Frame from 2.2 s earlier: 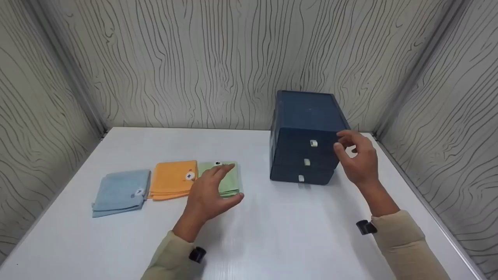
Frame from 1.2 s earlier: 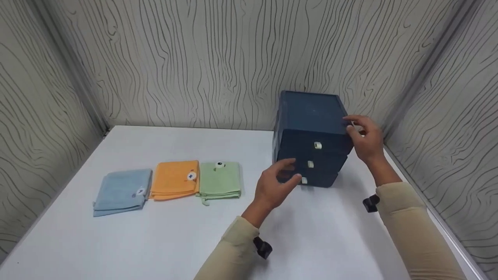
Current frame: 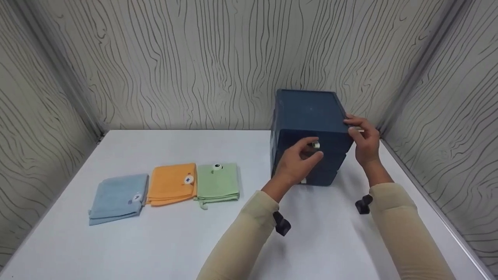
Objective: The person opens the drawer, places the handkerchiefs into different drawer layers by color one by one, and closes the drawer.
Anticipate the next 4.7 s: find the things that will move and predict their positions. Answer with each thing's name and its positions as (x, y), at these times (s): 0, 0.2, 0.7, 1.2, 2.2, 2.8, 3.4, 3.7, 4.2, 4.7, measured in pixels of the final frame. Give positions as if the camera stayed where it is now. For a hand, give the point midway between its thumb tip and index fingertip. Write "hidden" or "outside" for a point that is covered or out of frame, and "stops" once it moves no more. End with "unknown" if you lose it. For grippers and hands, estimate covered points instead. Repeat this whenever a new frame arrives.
dark blue plastic drawer: (315, 143) (316, 143) (316, 143) (317, 144) (320, 153) (323, 161) (324, 168) (325, 173) (327, 178) (328, 182)
left hand: (326, 152) (326, 153) (325, 155) (325, 155) (328, 165) (330, 173) (331, 182) (332, 186) (333, 192) (334, 196)

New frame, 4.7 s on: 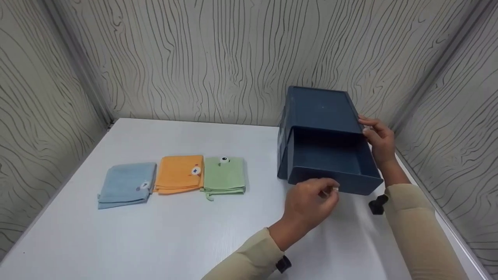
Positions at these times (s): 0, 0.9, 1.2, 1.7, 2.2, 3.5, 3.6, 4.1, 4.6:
left hand: (341, 195) (316, 205) (295, 195) (274, 182) (261, 184) (252, 190) stops

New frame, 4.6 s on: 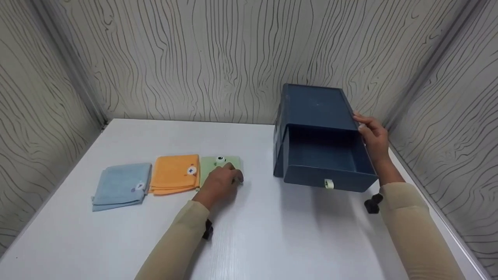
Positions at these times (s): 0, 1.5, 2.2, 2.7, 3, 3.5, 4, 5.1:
green folded handkerchief: (220, 171) (230, 156) (258, 143) (287, 133) (299, 132) (305, 137) (305, 138) (317, 131)
left hand: (245, 188) (236, 168) (262, 152) (292, 148) (308, 145) (320, 141) (316, 151) (339, 146)

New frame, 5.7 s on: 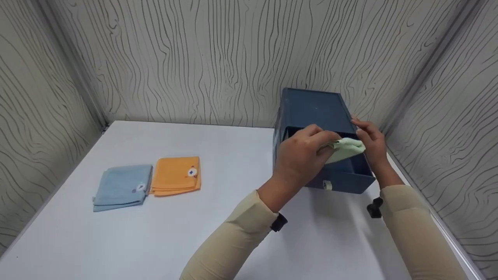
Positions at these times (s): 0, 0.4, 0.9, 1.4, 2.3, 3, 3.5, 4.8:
green folded handkerchief: (338, 149) (346, 160) (340, 162) (327, 157) (322, 154) (314, 148) stops
left hand: (343, 150) (348, 160) (338, 165) (326, 160) (329, 157) (333, 165) (341, 192) (334, 187)

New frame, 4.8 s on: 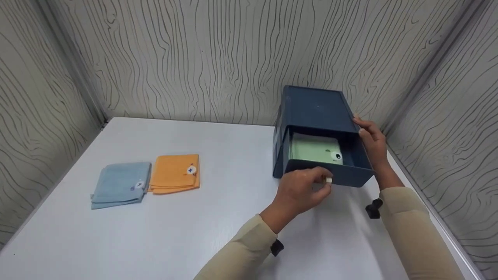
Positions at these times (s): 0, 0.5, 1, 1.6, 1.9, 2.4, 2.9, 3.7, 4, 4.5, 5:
dark blue plastic drawer: (328, 173) (327, 168) (325, 159) (323, 148) (322, 143) stops
left hand: (334, 187) (337, 181) (333, 172) (329, 161) (328, 156) (328, 153) (320, 162) (324, 173) stops

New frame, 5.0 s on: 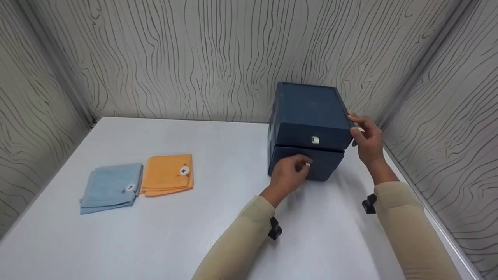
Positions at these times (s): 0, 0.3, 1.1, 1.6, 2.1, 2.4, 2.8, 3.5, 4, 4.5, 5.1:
dark blue plastic drawer: (309, 160) (309, 163) (311, 170) (313, 178) (315, 184) (315, 188) (316, 193) (316, 196) stops
left hand: (316, 171) (316, 173) (319, 182) (321, 192) (321, 200) (321, 203) (322, 208) (324, 211) (326, 215) (321, 217) (314, 217)

